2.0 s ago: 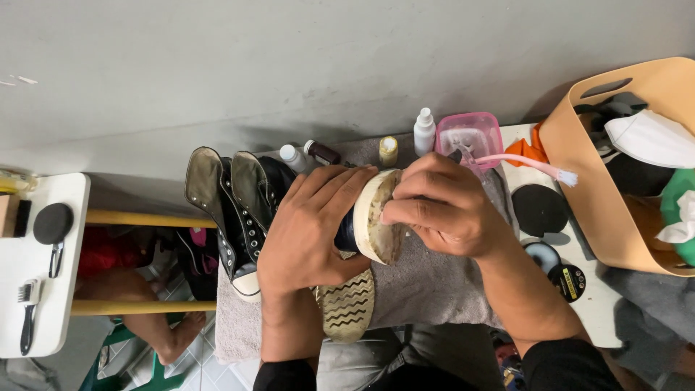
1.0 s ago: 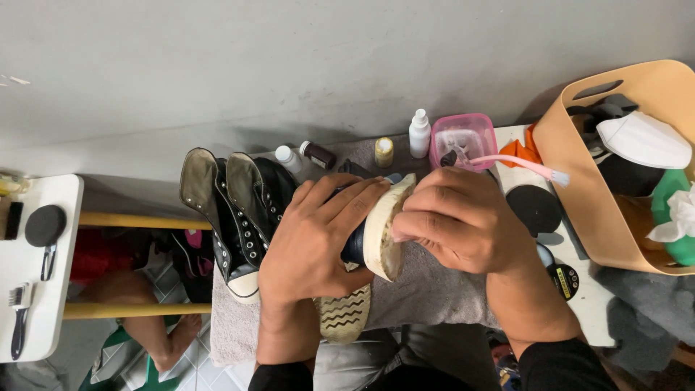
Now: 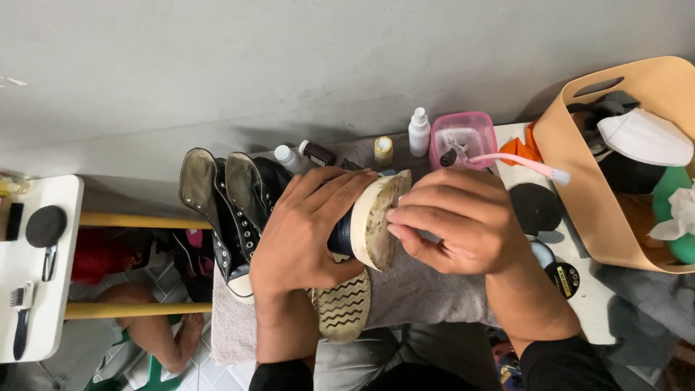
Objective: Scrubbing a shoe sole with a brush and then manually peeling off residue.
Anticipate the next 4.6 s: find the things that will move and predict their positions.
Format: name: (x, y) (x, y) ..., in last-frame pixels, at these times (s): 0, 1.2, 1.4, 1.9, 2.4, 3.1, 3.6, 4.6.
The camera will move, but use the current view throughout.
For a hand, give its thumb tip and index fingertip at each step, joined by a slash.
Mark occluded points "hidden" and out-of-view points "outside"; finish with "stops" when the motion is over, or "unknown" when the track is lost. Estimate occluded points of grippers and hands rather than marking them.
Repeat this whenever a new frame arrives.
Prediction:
left hand: (365, 257)/(371, 174) (365, 256)/(371, 176) (365, 253)/(370, 172) (362, 257)/(372, 176) (365, 257)/(372, 181) (366, 259)/(380, 189) (370, 261)/(382, 190) (369, 259)/(377, 185)
right hand: (392, 219)/(394, 214) (383, 216)/(389, 215) (384, 211)/(388, 208) (385, 223)/(387, 195) (393, 205)/(392, 194) (394, 223)/(392, 202) (395, 228)/(394, 205) (392, 220)/(393, 195)

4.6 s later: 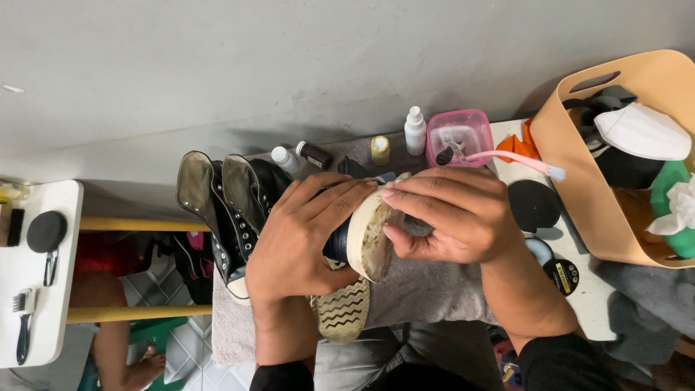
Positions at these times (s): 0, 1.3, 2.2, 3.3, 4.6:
right hand: (386, 219)/(386, 194) (391, 217)/(387, 191) (389, 216)/(385, 189) (383, 214)/(384, 188) (402, 202)/(399, 214)

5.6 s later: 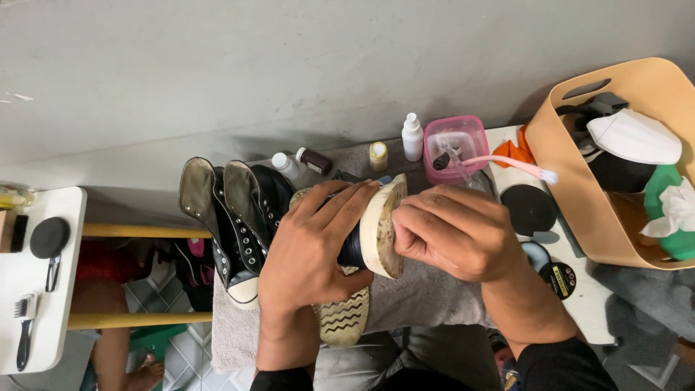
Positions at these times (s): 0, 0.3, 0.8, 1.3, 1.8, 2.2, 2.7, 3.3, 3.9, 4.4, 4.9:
navy sneaker with dirty white sole: (375, 228) (372, 228) (366, 227) (363, 226) (359, 227) stops
left hand: (371, 266)/(374, 185) (370, 264)/(372, 185) (363, 260)/(365, 185) (356, 262)/(359, 185) (363, 263)/(361, 184) (361, 260)/(359, 182) (367, 251)/(354, 178) (369, 253)/(355, 177) (365, 253)/(354, 178) stops
right hand: (406, 204)/(409, 223) (398, 205)/(401, 213) (391, 204)/(396, 206) (403, 201)/(411, 209) (374, 232)/(390, 215) (374, 223)/(386, 211) (372, 210)/(380, 206) (370, 212)/(375, 199) (375, 201)/(375, 198) (374, 216)/(374, 208) (380, 195)/(373, 207)

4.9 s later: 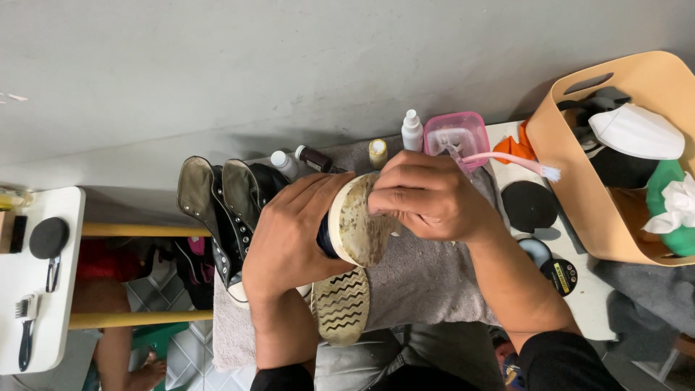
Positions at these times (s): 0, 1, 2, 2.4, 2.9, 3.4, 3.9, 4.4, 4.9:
navy sneaker with dirty white sole: (354, 219) (354, 216) (350, 211) (351, 214) (350, 214) (344, 209) stops
left hand: (362, 251)/(352, 175) (363, 250)/(350, 172) (358, 247)/(344, 167) (367, 249)/(348, 172) (365, 249)/(347, 171) (350, 248)/(341, 168) stops
right hand: (378, 191)/(371, 203) (375, 185)/(370, 201) (367, 205)/(369, 201) (370, 218)/(367, 212) (365, 208)/(369, 215) (362, 220)/(356, 207) (359, 209)/(364, 216) (358, 210)/(362, 211) (363, 210)/(368, 212)

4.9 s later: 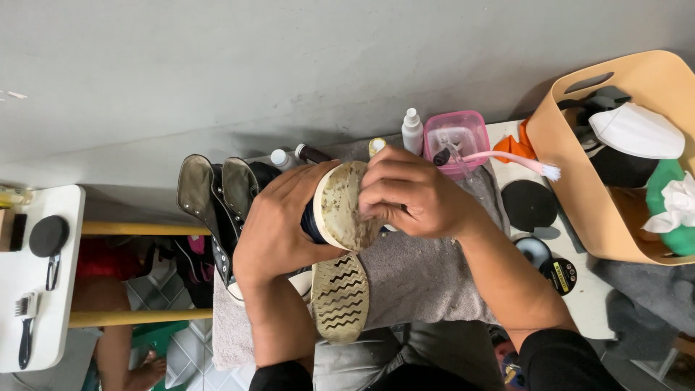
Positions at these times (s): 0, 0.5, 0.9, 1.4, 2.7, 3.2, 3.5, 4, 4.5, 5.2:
navy sneaker with dirty white sole: (342, 206) (342, 206) (343, 204) (342, 207) (340, 208) (335, 204) (338, 208) (342, 211) (373, 220) (333, 207)
left hand: (357, 247)/(338, 164) (357, 245)/(338, 165) (357, 244)/(338, 164) (359, 246)/(341, 165) (359, 250)/(337, 160) (351, 245)/(336, 161) (354, 250)/(338, 166) (357, 251)/(340, 166) (382, 259)/(374, 177) (347, 249)/(332, 166)
right hand: (361, 209)/(366, 211) (358, 204)/(359, 207) (362, 208)/(361, 204) (360, 200)/(360, 210) (353, 207)/(354, 215) (357, 218)/(359, 219) (354, 216)/(351, 211) (350, 211)/(351, 211) (391, 214)/(395, 222) (363, 211)/(369, 210)

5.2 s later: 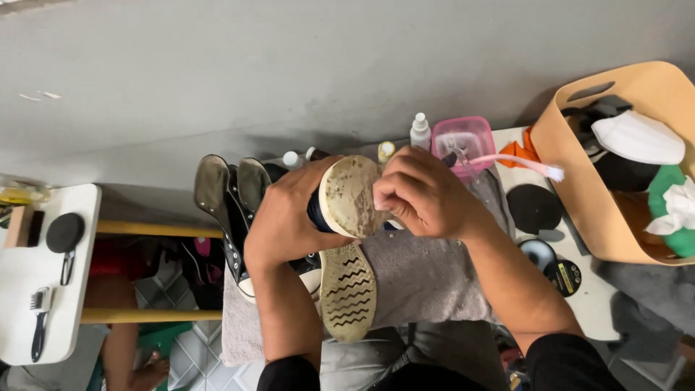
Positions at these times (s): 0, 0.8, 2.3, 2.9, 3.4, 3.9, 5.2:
right hand: (378, 202)/(384, 201) (360, 207)/(359, 196) (364, 205)/(370, 200) (362, 210)/(370, 206) (362, 203)/(370, 207) stops

